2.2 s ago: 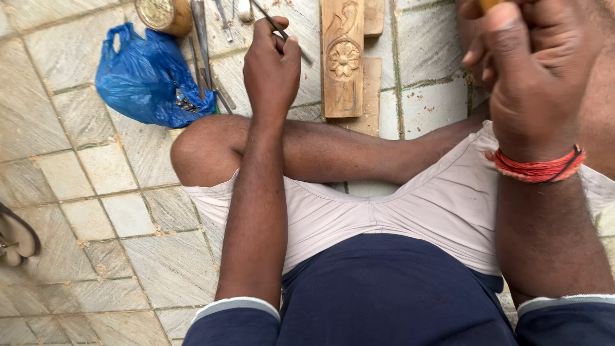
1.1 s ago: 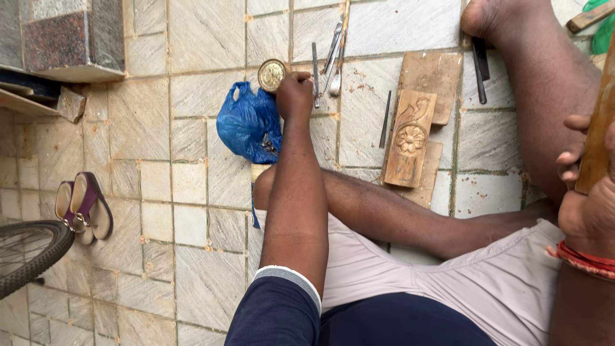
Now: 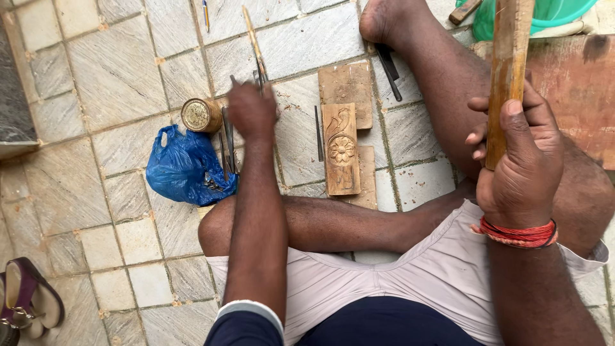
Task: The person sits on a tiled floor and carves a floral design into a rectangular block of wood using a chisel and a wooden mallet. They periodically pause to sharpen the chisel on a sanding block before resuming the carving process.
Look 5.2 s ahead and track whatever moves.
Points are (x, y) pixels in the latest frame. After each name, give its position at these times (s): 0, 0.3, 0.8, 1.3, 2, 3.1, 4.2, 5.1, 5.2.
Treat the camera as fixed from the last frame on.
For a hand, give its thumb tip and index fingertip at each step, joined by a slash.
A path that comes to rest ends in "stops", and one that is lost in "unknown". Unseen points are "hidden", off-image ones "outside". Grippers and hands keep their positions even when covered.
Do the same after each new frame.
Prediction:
flat wooden mallet stick: (509, 62) (513, 57) (517, 74) (485, 115) (393, 133) (311, 146) (408, 140) (373, 149) (375, 150)
dark metal gouge chisel with shiny tip: (390, 79) (390, 79) (403, 90) (305, 151) (316, 158) (336, 178) (332, 146) stops
left hand: (268, 89)/(257, 92) (389, 93)/(387, 98) (402, 111)/(393, 113) (326, 154)/(316, 147) (332, 154)/(326, 155) (339, 170)/(336, 167) (338, 156)/(336, 149) (335, 155)/(331, 147) (334, 154)/(331, 147)
right hand: (514, 102)/(506, 84) (517, 104)/(512, 82) (526, 109)/(516, 89) (491, 118)/(482, 106) (397, 161)/(408, 132) (363, 186)/(352, 154) (403, 154)/(408, 125) (378, 178)/(389, 139) (379, 177)/(391, 140)

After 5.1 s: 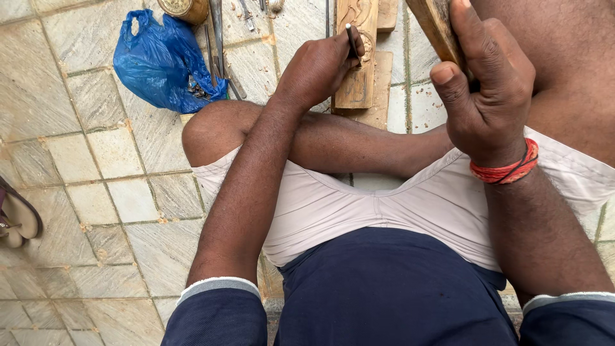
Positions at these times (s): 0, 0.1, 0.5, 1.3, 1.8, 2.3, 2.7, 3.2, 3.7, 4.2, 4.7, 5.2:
flat wooden mallet stick: (434, 27) (436, 29) (430, 29) (382, 28) (481, 15) (537, 31) (392, 17) (450, 8) (491, 2) outside outside outside
dark metal gouge chisel with shiny tip: (353, 42) (353, 41) (355, 46) (358, 52) (356, 41) (363, 43) (361, 46) (350, 22) (329, 25) (320, 45) (352, 56) (356, 58)
left hand: (356, 59)/(353, 49) (356, 58)/(353, 49) (356, 59)/(353, 49) (349, 63)/(350, 51) (357, 59)/(353, 48) (355, 59)/(354, 44) (355, 59)/(358, 47) (369, 24)/(368, 31) (348, 38)/(345, 31) (329, 37)/(337, 41) (369, 59)/(372, 51) (350, 51)/(358, 57)
right hand: (432, 70)/(461, 11) (434, 69)/(462, 14) (432, 82)/(467, 22) (392, 82)/(405, 32) (464, 50)/outside (449, 72)/(480, 28) (398, 83)/(416, 33) (455, 52)/outside (483, 34)/outside (416, 47)/outside (392, 60)/(387, 69) (391, 68)/(397, 70)

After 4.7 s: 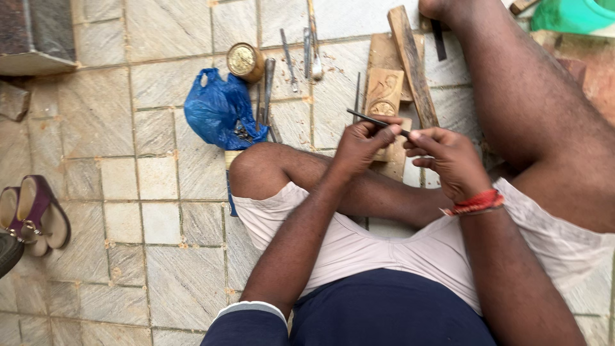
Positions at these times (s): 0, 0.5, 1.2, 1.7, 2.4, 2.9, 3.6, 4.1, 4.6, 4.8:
dark metal gouge chisel with shiny tip: (381, 123) (385, 125) (383, 148) (423, 146) outside outside (421, 136) (400, 151) (413, 132) (404, 140)
reddish-brown sanding block: (572, 72) (572, 72) (572, 72) (572, 72) (581, 89) (592, 49) (400, 140) (384, 153) (392, 139) (388, 139)
left hand: (394, 127)/(396, 121) (380, 119)/(385, 124) (375, 122)/(399, 122) (412, 133)/(453, 135) (585, 83)/(570, 62) (542, 40)/(536, 43) (387, 132)/(389, 120) (374, 144)/(388, 131) (386, 156)/(383, 122) (384, 155)/(379, 123)
right hand: (414, 131)/(409, 137) (415, 137)/(419, 139) (392, 171)/(398, 164) (412, 203)/(412, 178) outside outside (427, 144)/(421, 132) (400, 160)/(396, 148) (410, 142)/(410, 135) (408, 148)/(407, 139)

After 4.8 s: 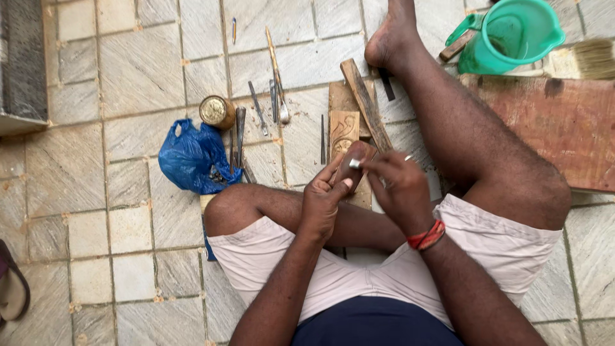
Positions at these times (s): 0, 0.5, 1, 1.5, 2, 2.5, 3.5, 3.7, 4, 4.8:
reddish-brown sanding block: (352, 167) (354, 166) (355, 163) (355, 160) (357, 158) (359, 159) (357, 158) (356, 162) (355, 159) (355, 153)
left hand: (349, 181)/(342, 155) (350, 183)/(338, 150) (349, 179)/(337, 146) (350, 177)/(338, 141) (351, 178)/(340, 141) (352, 179)/(341, 145) (351, 177)/(339, 144) stops

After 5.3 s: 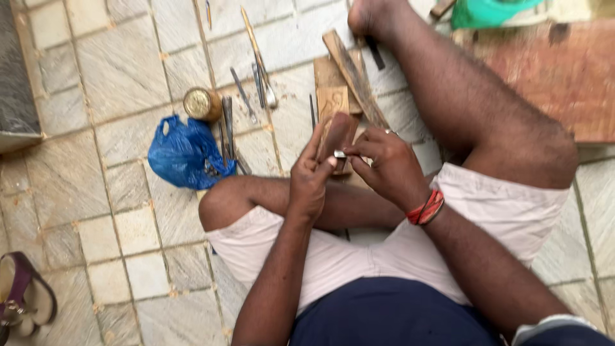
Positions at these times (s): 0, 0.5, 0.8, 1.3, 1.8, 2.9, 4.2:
dark metal gouge chisel with shiny tip: (349, 156) (352, 143) (355, 129) (366, 121) (375, 141) (372, 136) (382, 142)
right hand: (355, 147)/(353, 145) (355, 145)/(356, 140) (359, 141)/(359, 138) (372, 122)/(366, 115) (377, 130)/(370, 126) (372, 141)/(373, 111) (389, 127)/(378, 140)

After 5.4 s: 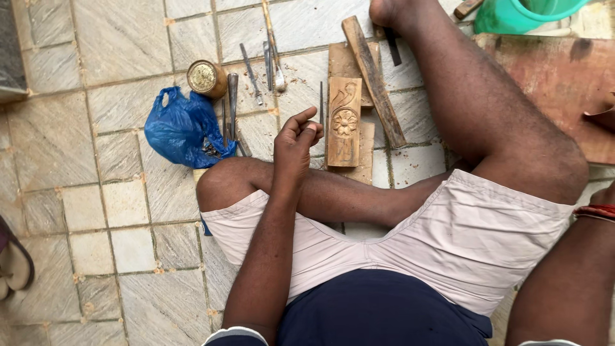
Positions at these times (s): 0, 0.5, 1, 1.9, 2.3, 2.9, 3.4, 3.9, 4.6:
flat wooden mallet stick: (374, 82) (374, 82) (374, 82) (378, 72) (429, 81) (367, 64) (406, 73) (420, 68) (453, 57)
dark metal gouge chisel with shiny tip: hidden (434, 127) (374, 165) (335, 107) (341, 106) (352, 113) (328, 105) (333, 113) (296, 91)
left hand: (313, 125)/(313, 111) (394, 173)/(394, 141) (382, 165)/(385, 155) (347, 116)/(346, 112) (352, 116)/(347, 112) (354, 120)/(347, 114) (340, 107)/(339, 105) (343, 114)/(346, 106) (297, 113)/(293, 109)
right hand: (508, 52)/(504, 57) (444, 122)/(440, 126) (400, 146)/(389, 147) (389, 116)/(398, 122) (449, 97)/(420, 90) (390, 137)/(400, 104) (418, 128)/(425, 94) (427, 121)/(434, 93) (457, 111)/(456, 87)

